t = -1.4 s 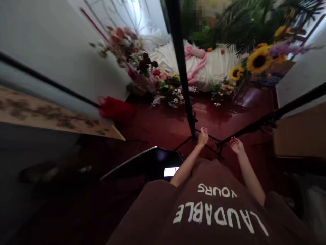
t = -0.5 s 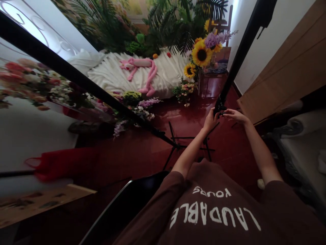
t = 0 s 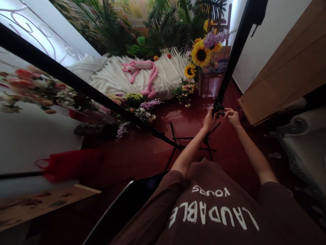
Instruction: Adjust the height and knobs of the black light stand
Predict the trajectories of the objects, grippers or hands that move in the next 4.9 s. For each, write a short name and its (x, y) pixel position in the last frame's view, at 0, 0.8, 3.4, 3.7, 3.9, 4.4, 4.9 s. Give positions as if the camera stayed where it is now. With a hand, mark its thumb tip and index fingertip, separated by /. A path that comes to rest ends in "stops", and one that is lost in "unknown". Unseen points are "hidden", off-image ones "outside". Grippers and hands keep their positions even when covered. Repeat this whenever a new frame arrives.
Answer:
black light stand: (120, 111) (120, 111) (120, 108) (122, 107) (125, 109) (126, 108) (124, 108)
left hand: (217, 112)/(217, 109) (220, 102)/(220, 97) (154, 128)/(153, 128) (155, 129)/(154, 128) (155, 129)/(154, 129) (153, 128)/(152, 129) (138, 120)/(139, 118)
right hand: (223, 113)/(225, 117) (223, 117)/(222, 111) (180, 128)/(181, 131) (163, 130)/(162, 137) (161, 132)/(161, 136) (164, 135)/(163, 135) (159, 132)/(161, 137)

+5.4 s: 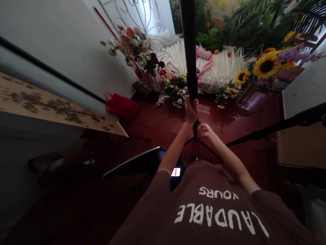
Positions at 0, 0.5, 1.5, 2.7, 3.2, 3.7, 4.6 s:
black light stand: (273, 129) (273, 129) (289, 116) (283, 114) (284, 114) (285, 115) (274, 120)
left hand: (193, 98)/(193, 95) (198, 107)/(192, 100) (276, 136)/(272, 125) (268, 132)/(266, 130) (268, 132)/(267, 130) (267, 134)/(266, 128) (265, 137)/(263, 129)
right hand: (200, 126)/(205, 126) (203, 125)/(206, 125) (268, 159)/(260, 158) (266, 139)/(269, 137) (268, 136)/(270, 138) (289, 113)/(295, 103) (271, 139)/(272, 134)

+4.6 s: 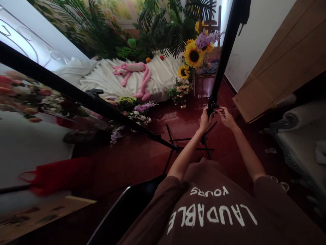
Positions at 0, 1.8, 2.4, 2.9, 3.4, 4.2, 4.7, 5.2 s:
left hand: (213, 113)/(210, 107) (149, 131)/(149, 129) (152, 131)/(149, 129) (151, 131)/(149, 129) (154, 132)/(148, 128) (152, 131)/(149, 129) (151, 130)/(149, 129) (158, 141)/(162, 140)
right hand: (217, 111)/(217, 108) (169, 135)/(168, 140) (158, 137)/(157, 135) (108, 124)/(98, 104) (129, 133)/(128, 119) (157, 132)/(157, 131) unknown

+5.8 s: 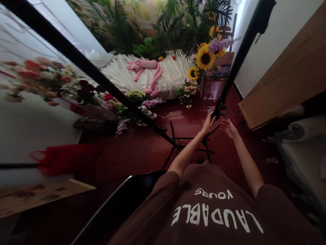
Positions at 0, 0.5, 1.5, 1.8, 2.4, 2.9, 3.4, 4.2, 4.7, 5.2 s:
black light stand: (223, 97) (221, 98) (224, 95) (227, 87) (227, 86) (222, 99) stops
left hand: (216, 117)/(215, 112) (220, 114)/(217, 111) (221, 105)/(220, 102) (226, 95)/(225, 92) (225, 95)/(226, 90) (212, 116)/(211, 110) (154, 129)/(151, 129) (157, 127)/(155, 125) (158, 127)/(155, 125) (152, 121)/(148, 120)
right hand: (227, 120)/(223, 121) (224, 115)/(223, 115) (223, 117)/(224, 114) unknown

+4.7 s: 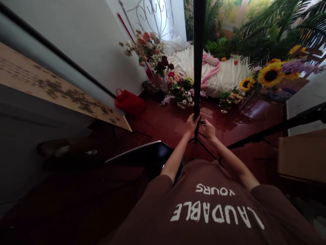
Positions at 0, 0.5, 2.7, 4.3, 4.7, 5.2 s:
black light stand: (273, 130) (273, 130) (291, 121) (295, 120) (289, 121) (279, 127)
left hand: (199, 117)/(197, 115) (199, 111)/(196, 108) (257, 139)/(257, 131) (263, 137)/(261, 134) stops

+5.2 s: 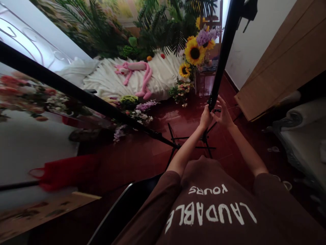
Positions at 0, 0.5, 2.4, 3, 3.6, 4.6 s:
black light stand: (214, 94) (214, 96) (215, 101) stops
black light stand: (117, 115) (117, 115) (117, 109) (117, 107) (113, 109) (118, 111)
left hand: (214, 109)/(212, 104) (214, 108)/(212, 104) (146, 130)/(152, 128) (148, 130)/(151, 128) (150, 130)/(149, 128) (152, 130)/(150, 128)
right hand: (210, 113)/(215, 96) (219, 107)/(221, 102) (166, 131)/(162, 137) (159, 138)/(155, 132) (117, 121)/(106, 101) (154, 133)/(152, 124)

